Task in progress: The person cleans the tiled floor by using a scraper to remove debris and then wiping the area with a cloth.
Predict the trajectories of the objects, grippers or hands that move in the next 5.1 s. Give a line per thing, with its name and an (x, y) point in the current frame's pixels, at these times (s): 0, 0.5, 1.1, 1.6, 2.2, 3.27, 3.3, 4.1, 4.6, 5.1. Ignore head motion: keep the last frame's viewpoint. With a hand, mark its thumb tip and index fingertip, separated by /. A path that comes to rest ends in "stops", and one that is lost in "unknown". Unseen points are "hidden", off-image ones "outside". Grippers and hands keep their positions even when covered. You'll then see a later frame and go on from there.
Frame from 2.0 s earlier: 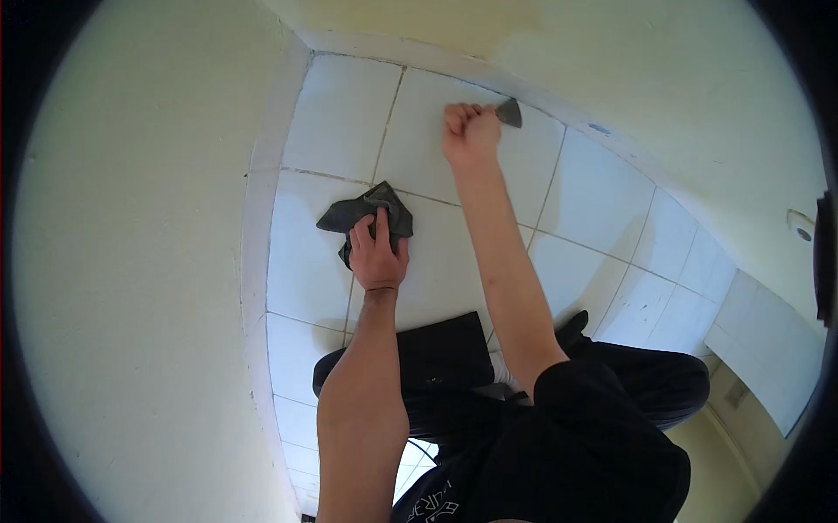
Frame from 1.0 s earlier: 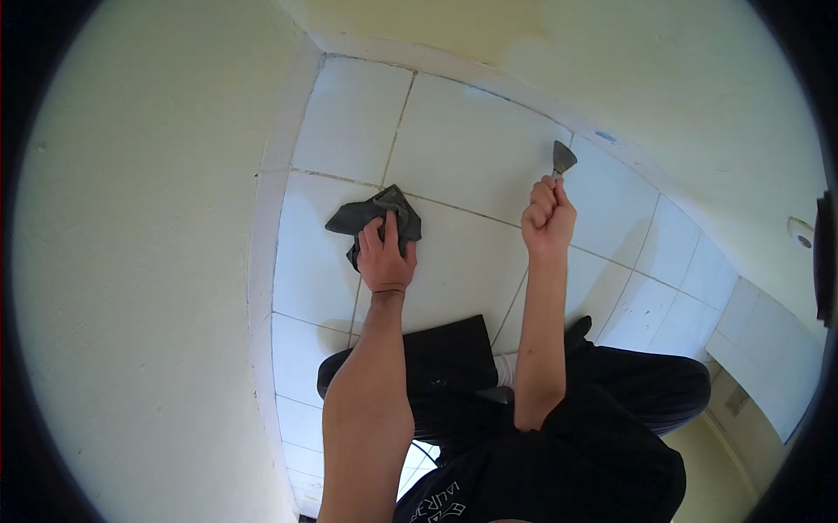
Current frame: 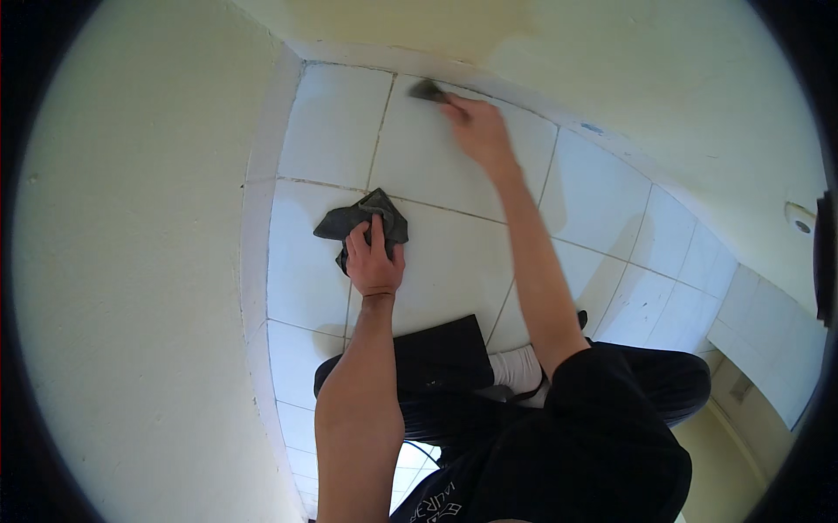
metal scraper: (435, 94) (450, 93) (471, 105) (477, 99) (475, 102) (477, 109) (478, 108) (462, 102) (443, 92) (431, 97)
right hand: (447, 107)/(448, 102) (458, 104)/(463, 94) (480, 115)/(485, 117) (476, 110)/(479, 112) (482, 111)/(490, 120) (479, 110)/(488, 122) (479, 111)/(488, 123) (465, 107)/(473, 118) (446, 100)/(459, 118) (436, 98)/(450, 119)

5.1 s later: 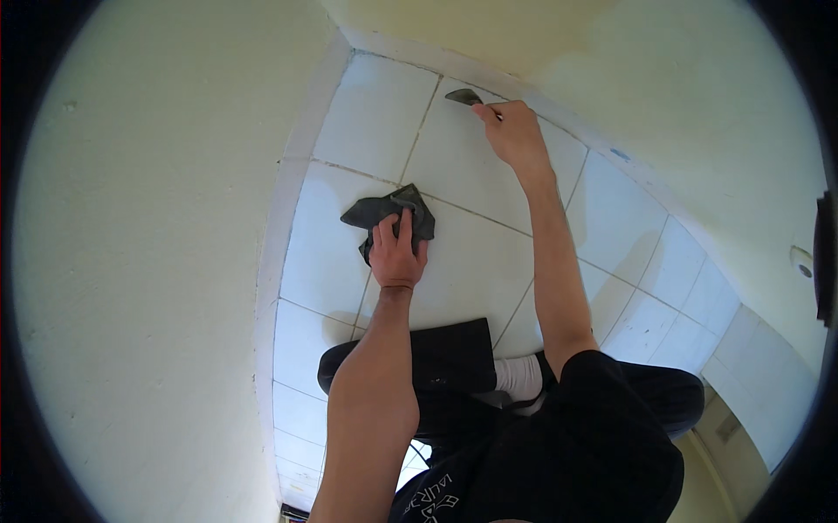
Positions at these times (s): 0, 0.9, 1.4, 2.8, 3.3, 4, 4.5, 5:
metal scraper: (471, 101) (561, 152) (507, 123) (630, 274) (612, 268) (635, 288) stops
dark gray cloth: (393, 217) (391, 212) (386, 215) (470, 115) (592, 220) (367, 225) (371, 223) (375, 223)
left hand: (421, 243)/(406, 211) (417, 236)/(404, 203) (410, 237)/(397, 205) (498, 124)/(488, 110) (581, 240)/(594, 219) (369, 246)/(344, 231) (372, 244)/(346, 229) (376, 241)/(351, 227)
right hand: (476, 103)/(486, 124) (556, 161)/(557, 168) (511, 140)/(511, 140) (626, 294)/(627, 284) (609, 295)/(616, 283) outside unknown

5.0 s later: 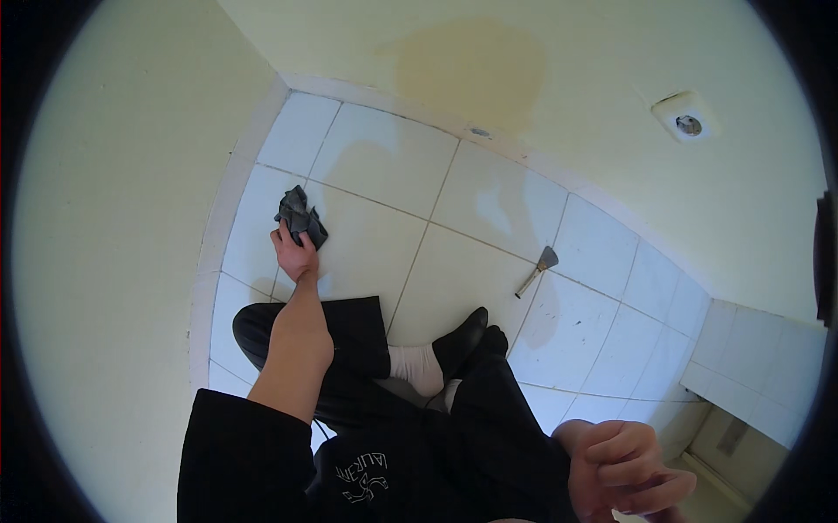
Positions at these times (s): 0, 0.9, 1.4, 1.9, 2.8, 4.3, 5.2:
metal scraper: (541, 267) (541, 267) (541, 267) (541, 267) (541, 267) (544, 266) (560, 301)
dark gray cloth: (301, 217) (304, 216) (307, 222) (308, 224) (305, 220) (310, 212) (565, 242)
left hand: (301, 231)/(283, 218) (304, 232)/(287, 217) (310, 239)/(291, 224) (312, 243)/(295, 226) (310, 236)/(292, 220) (305, 227)/(301, 200) (579, 252)/(575, 247)
right hand: outside (634, 353)/(630, 330) (499, 484)/(496, 484) (536, 437)/(535, 433) (503, 331)/(500, 326) (533, 264)/(551, 279) (553, 315)/(542, 320)

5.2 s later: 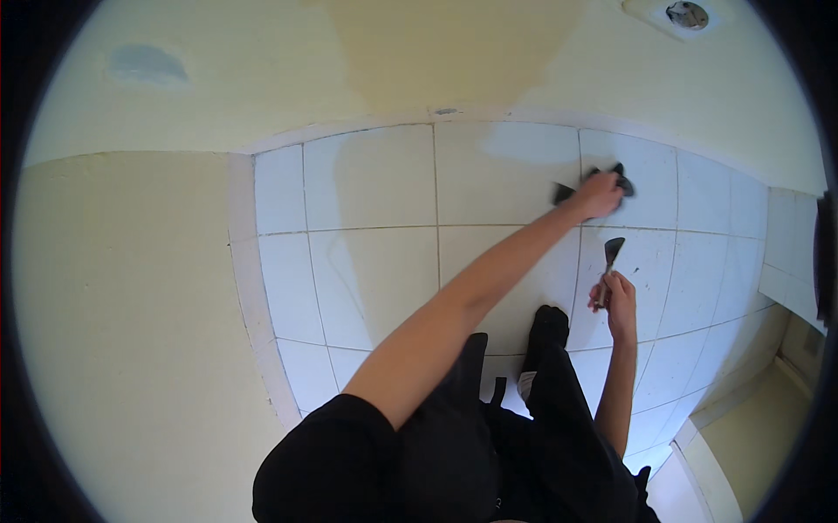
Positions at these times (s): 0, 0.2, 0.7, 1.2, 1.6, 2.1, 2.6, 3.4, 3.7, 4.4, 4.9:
metal scraper: (610, 260) (624, 288) (572, 249) (575, 306) (592, 323) (587, 290) (538, 267) (571, 246) (537, 219) (466, 159) (469, 141)
dark gray cloth: (600, 187) (650, 221) (379, 178) (602, 160) (646, 231) (423, 177) (507, 197) (549, 229) (456, 201) (478, 216) (480, 218)
left hand: (618, 193)/(612, 187) (652, 206)/(651, 196) (376, 164)/(360, 156) (609, 168)/(607, 157) (641, 229)/(644, 215) (410, 171)/(409, 153) (517, 209)/(506, 178) (543, 225)/(549, 206) (444, 195)/(438, 175) (466, 226)/(480, 205) (465, 229)/(482, 204)
right hand: (608, 275)/(598, 282) (630, 307)/(617, 310) (591, 261)/(578, 270) (592, 323)/(580, 329) (602, 347)/(590, 341) (594, 311)/(594, 299) (557, 285)/(551, 272) (588, 284)/(578, 268) (545, 249)/(544, 240) (479, 180)/(482, 178) (466, 151)/(470, 156)

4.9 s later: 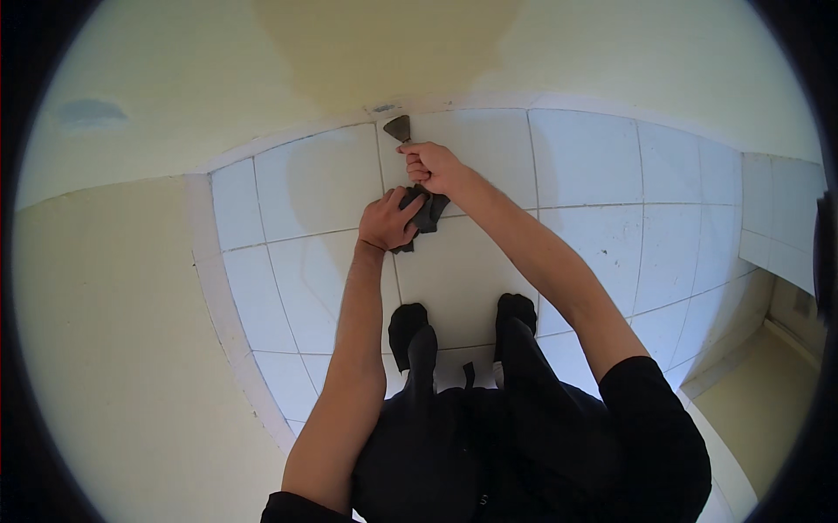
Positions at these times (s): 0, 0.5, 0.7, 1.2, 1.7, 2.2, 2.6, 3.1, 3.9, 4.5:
metal scraper: (402, 136) (486, 125) (512, 121) (510, 141) (517, 118) (516, 131) (520, 124) (518, 123) (517, 127) (515, 117)
right hand: (400, 146)/(404, 151) (494, 127)/(493, 133) (522, 125)/(521, 128) (512, 151)/(514, 160) (517, 119)/(511, 122) (520, 138)/(515, 137) (524, 131)/(513, 135) (522, 130)/(519, 140) (515, 133)/(510, 135) (517, 120)/(514, 122)

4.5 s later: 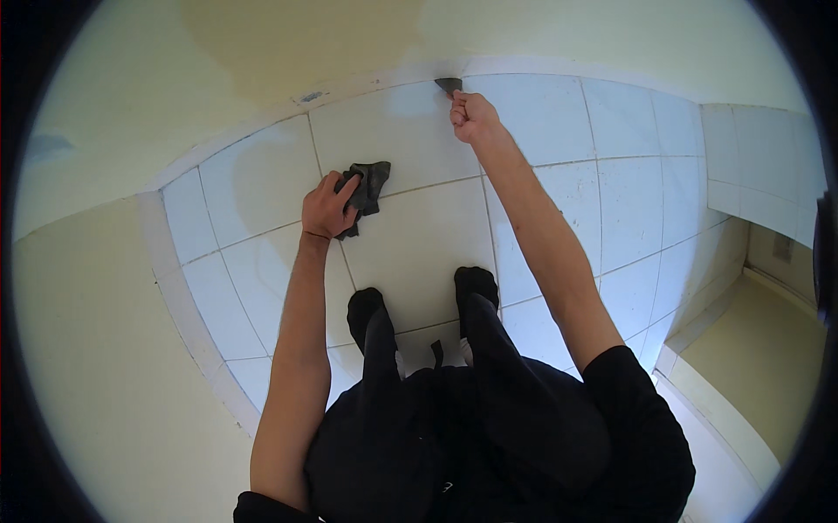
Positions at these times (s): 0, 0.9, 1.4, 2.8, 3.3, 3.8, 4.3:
metal scraper: (452, 89) (457, 139) (474, 131) (419, 99) (398, 105) (358, 105) (356, 117)
right hand: (454, 92)/(451, 94) (469, 145)/(468, 154) (489, 153)/(485, 144) (421, 117)/(421, 102) (385, 126)/(385, 120) (346, 131)/(350, 126) (368, 143)/(365, 112)

